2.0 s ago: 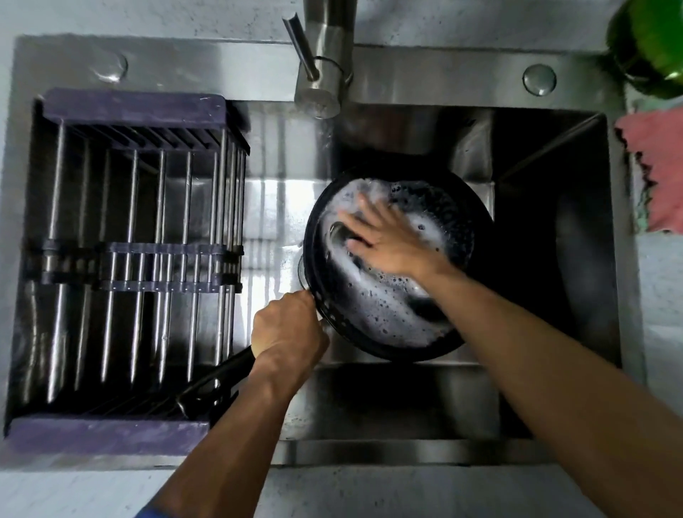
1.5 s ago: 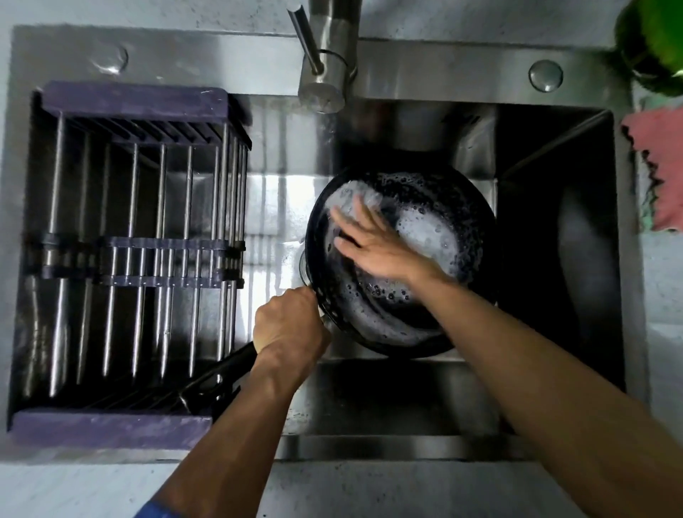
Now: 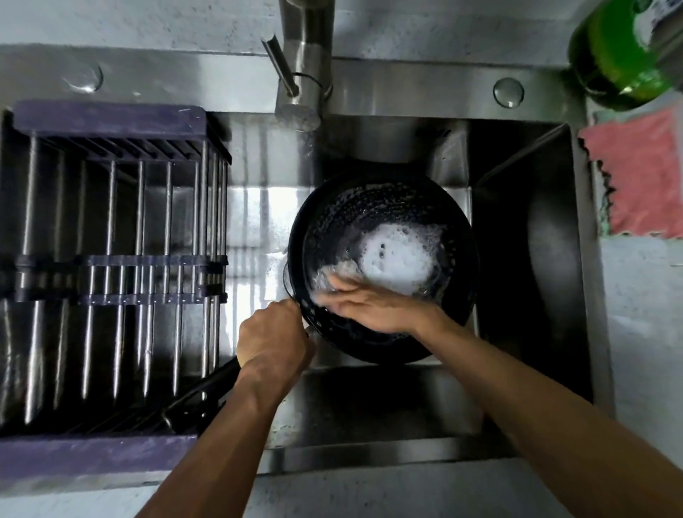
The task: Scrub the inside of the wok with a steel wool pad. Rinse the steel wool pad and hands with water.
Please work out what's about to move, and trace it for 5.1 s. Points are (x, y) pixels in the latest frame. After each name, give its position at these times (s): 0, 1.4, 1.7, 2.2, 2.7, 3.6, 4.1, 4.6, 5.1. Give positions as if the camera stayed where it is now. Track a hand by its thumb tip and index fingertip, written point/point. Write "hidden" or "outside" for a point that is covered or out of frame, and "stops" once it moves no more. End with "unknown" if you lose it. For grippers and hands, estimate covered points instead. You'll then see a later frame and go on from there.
black wok: (382, 264) (416, 284) stops
steel wool pad: (334, 280) (472, 277) (442, 275) (448, 281) (462, 279) (493, 275) (497, 269) (502, 262) (506, 255)
steel faucet lever: (281, 66) (281, 66) (277, 61) (274, 90) stops
right hand: (331, 309)/(309, 296) (460, 291)/(456, 240) (433, 290)/(436, 241) (441, 251)/(440, 230) (479, 209)/(432, 224) (499, 250)/(514, 195) (502, 218)/(474, 205) (505, 210)/(454, 213) (476, 228)/(475, 194)

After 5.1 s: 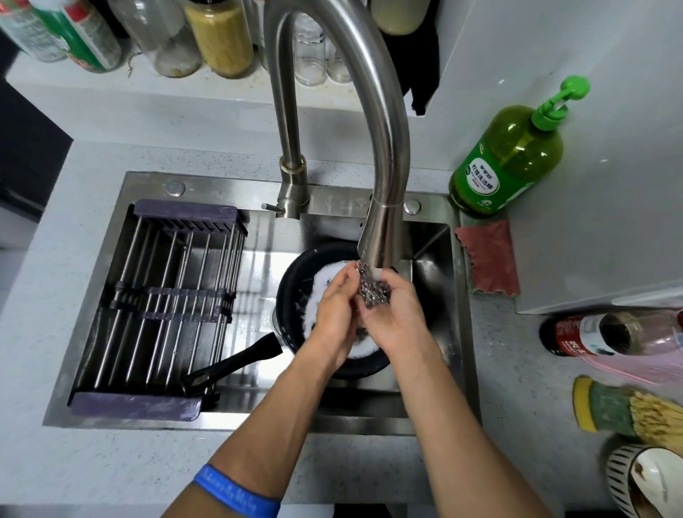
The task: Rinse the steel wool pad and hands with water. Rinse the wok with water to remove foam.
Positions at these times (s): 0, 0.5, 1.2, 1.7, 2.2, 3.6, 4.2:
black wok: (326, 302) (326, 302) (326, 302) (326, 302) (326, 302) (339, 309) (334, 310)
steel wool pad: (371, 287) (367, 289) (487, 314) (491, 321) stops
steel gooseneck faucet with pull-out spray head: (381, 235) (381, 235) (381, 235) (381, 235) (381, 235) (381, 235) (317, 262)
left hand: (355, 269)/(370, 264) (360, 271)/(376, 276) (361, 293)/(369, 290) (348, 279)/(376, 288) (366, 291)/(359, 290) (273, 360)/(265, 335) (240, 368)/(250, 337)
right hand: (362, 275)/(361, 259) (365, 267)/(365, 262) (478, 317)/(494, 292) (426, 294)/(409, 302) (375, 271)/(346, 274) (398, 267)/(399, 245) (313, 252)/(307, 251)

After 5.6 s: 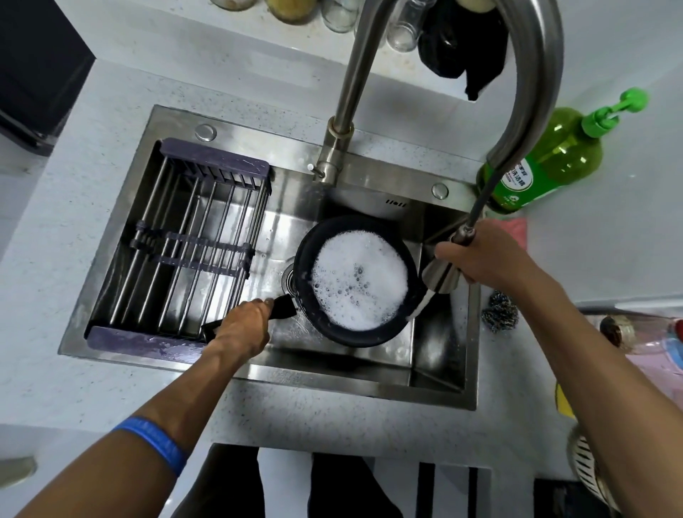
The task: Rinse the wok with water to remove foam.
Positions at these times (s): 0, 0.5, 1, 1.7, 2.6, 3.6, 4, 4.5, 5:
steel gooseneck faucet with pull-out spray head: (446, 267) (367, 263) (415, 269) (409, 254) (402, 208) (477, 228) stops
left hand: (262, 324)/(271, 297) (276, 321)/(274, 304) (298, 321)/(278, 310) (298, 342)/(288, 340) (275, 319)/(269, 299) stops
right hand: (435, 246)/(460, 272) (369, 251)/(376, 269) (413, 250)/(424, 275) (407, 231)/(418, 259) (398, 196)/(401, 194) (317, 276)/(335, 258) (321, 259)/(338, 242) (311, 247)/(333, 231) (331, 239)/(352, 229)

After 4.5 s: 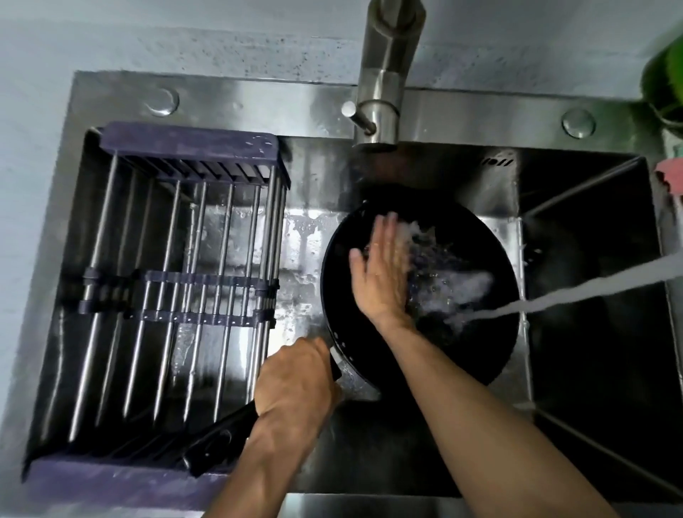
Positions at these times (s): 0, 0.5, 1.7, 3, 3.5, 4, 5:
right hand: (360, 252)/(388, 221) (387, 233)/(416, 213) (398, 277)/(417, 261) (454, 347)/(454, 320) (376, 277)/(403, 247) (365, 267)/(389, 221) (411, 259)/(428, 221)

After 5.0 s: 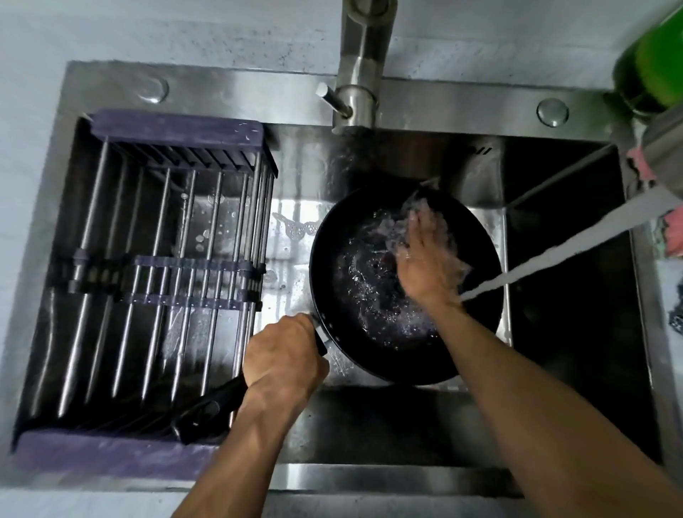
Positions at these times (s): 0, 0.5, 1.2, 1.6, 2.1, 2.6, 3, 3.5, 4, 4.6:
black wok: (406, 283) (405, 280) (432, 302) (478, 321) (431, 310) (423, 308) (434, 334) (440, 339) (415, 379) (378, 391)
steel gooseneck faucet with pull-out spray head: (667, 150) (667, 150) outside (671, 128) (526, 194) (537, 203) (617, 181) (583, 164) (278, 160) (68, 88)
left hand: (308, 349)/(305, 331) (310, 348)/(303, 316) (310, 403)/(302, 392) (368, 504)/(347, 492) (376, 498)/(336, 469) (351, 484)/(321, 472) outside (279, 498)/(285, 484) (251, 514)/(259, 488) (217, 513)/(228, 488)
right hand: (394, 247)/(410, 210) (429, 320)/(427, 297) unknown

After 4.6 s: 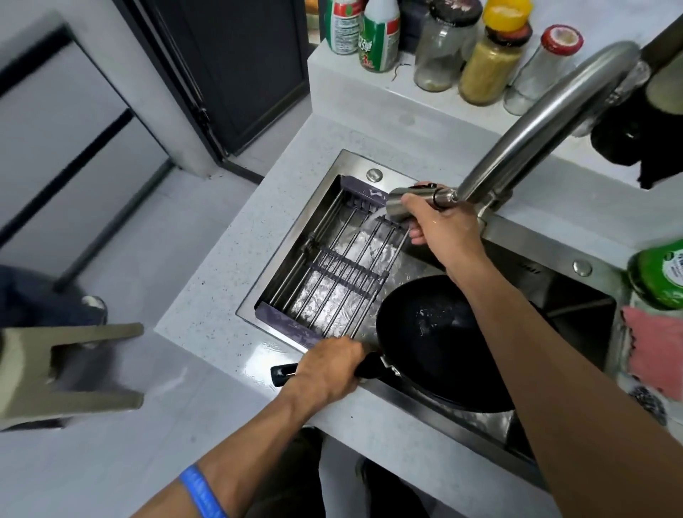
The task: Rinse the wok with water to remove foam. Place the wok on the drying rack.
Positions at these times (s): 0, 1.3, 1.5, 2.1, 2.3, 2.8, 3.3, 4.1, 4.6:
black wok: (448, 344) (464, 331) (477, 333) (454, 324) (429, 294) (362, 252) (336, 230) (339, 209) (343, 210)
steel gooseneck faucet with pull-out spray head: (411, 203) (531, 296) (537, 292) (567, 295) (557, 298) (499, 289) (479, 277) (470, 277) (460, 240)
left hand: (357, 365)/(363, 359) (360, 362)/(366, 349) (370, 360)/(375, 349) (344, 390)/(352, 382) (327, 393)/(312, 389) (323, 350)/(309, 355) (307, 326)/(299, 324) (306, 300)/(294, 282) (297, 311)/(280, 278)
right hand: (405, 194)/(404, 200) (511, 280)/(506, 285) (532, 290)/(526, 293) (561, 287)/(564, 301) (547, 289)/(546, 303) (492, 283)/(489, 288) (474, 274)/(472, 268) (463, 272)/(462, 263) (457, 239)/(456, 224)

